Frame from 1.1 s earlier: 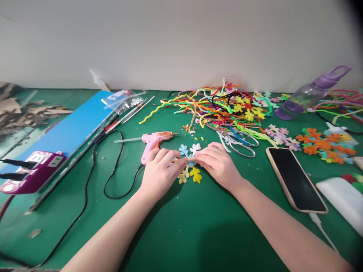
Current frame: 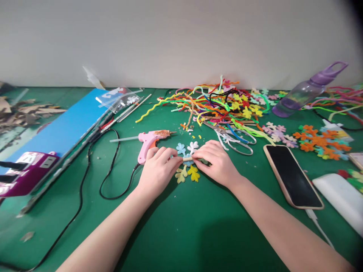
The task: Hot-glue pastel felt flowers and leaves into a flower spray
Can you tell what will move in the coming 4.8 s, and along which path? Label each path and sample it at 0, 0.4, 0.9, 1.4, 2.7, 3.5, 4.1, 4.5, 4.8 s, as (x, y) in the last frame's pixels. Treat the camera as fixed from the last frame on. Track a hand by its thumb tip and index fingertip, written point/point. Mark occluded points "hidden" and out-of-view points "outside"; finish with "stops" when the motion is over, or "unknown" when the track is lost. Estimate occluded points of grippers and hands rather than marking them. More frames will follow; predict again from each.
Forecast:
left hand: (182, 161)/(182, 160) (182, 160)/(182, 160) (182, 161)/(182, 161) (182, 161)/(182, 162) (180, 161)/(179, 160) (183, 166)/(182, 166) (179, 163)/(181, 160) (186, 173)/(184, 171) (188, 182)/(186, 179)

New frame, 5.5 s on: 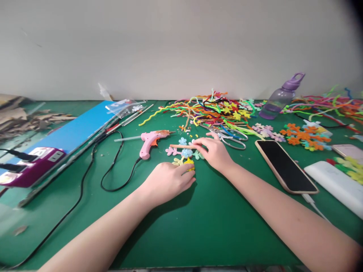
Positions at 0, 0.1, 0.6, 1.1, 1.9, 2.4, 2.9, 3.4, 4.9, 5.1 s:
short wooden stick: (184, 147) (185, 143) (181, 149) (184, 148) (182, 153) (181, 152) (183, 147) (195, 130) stops
left hand: (193, 178)/(192, 175) (193, 179)/(191, 176) (193, 179)/(191, 177) (192, 180)/(191, 178) (188, 170)/(185, 167) (188, 174)/(187, 165) (189, 175)/(189, 165) (188, 171)/(189, 164) (186, 169)/(183, 166) (189, 172)/(189, 159)
right hand: (195, 145)/(193, 146) (197, 143)/(195, 144) (194, 148)/(192, 148) (194, 150)/(191, 150) (193, 155)/(188, 154) (192, 152)/(186, 152) (194, 150)/(189, 150) (205, 137)/(202, 135) stops

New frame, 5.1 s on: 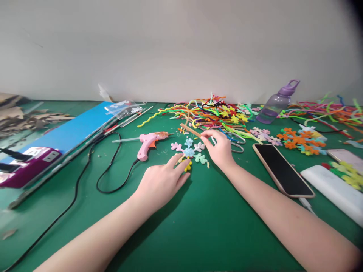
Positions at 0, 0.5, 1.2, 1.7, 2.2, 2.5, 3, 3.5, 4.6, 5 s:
short wooden stick: (192, 131) (192, 131) (193, 131) (191, 135) (188, 148) (187, 148) (190, 141) stops
pastel felt flower spray: (189, 153) (188, 156) (183, 164) stops
left hand: (187, 174)/(188, 161) (192, 181)/(187, 171) (187, 173)/(176, 180) (186, 173)/(175, 181) (175, 158)/(166, 171) (172, 153)/(167, 168) (168, 151)/(161, 165) (172, 155)/(166, 163) (178, 168)/(176, 159) (174, 164)/(172, 159)
right hand: (203, 137)/(202, 137) (203, 137)/(202, 136) (204, 137)/(202, 136) (201, 139)/(201, 139) (200, 140)/(197, 143) (198, 148)/(198, 148) (199, 144)/(199, 141) (198, 144)/(197, 145) (202, 175)/(196, 168) (228, 151)/(232, 141)

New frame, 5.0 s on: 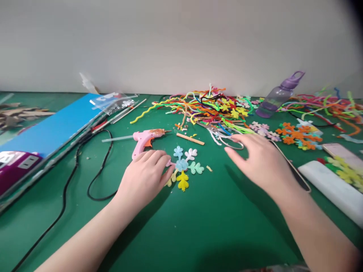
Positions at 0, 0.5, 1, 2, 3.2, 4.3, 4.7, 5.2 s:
smartphone in pink case with charging cable: (297, 178) (276, 162) (270, 152) (275, 157) (277, 155) (274, 157) stops
left hand: (173, 167)/(170, 161) (173, 167)/(171, 160) (173, 168)/(173, 164) stops
right hand: (230, 151)/(234, 140) (269, 167)/(288, 155) (260, 156)/(278, 136) (277, 143)/(272, 149) (212, 151)/(209, 145) unknown

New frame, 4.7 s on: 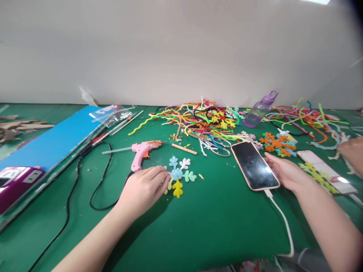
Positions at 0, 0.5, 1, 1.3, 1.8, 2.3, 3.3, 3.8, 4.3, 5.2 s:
right hand: (262, 154)/(260, 160) (256, 154)/(252, 161) (260, 153)/(256, 160) (258, 166)/(253, 162) (257, 165)/(254, 163) (246, 178)/(258, 155) (259, 156)/(256, 155) (260, 154)/(253, 151) (263, 158)/(255, 157) (256, 158)/(251, 152)

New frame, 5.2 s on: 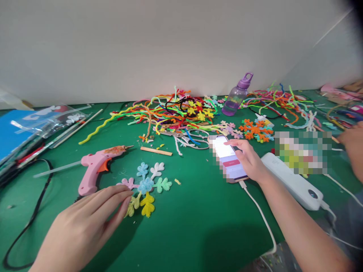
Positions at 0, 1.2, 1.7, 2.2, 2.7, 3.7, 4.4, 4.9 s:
right hand: (236, 151)/(230, 144) (234, 151)/(227, 144) (234, 151)/(228, 145) (232, 151)/(226, 145) (242, 146)/(235, 144) (245, 150)/(249, 139) (230, 173)/(249, 145) (203, 157)/(205, 138)

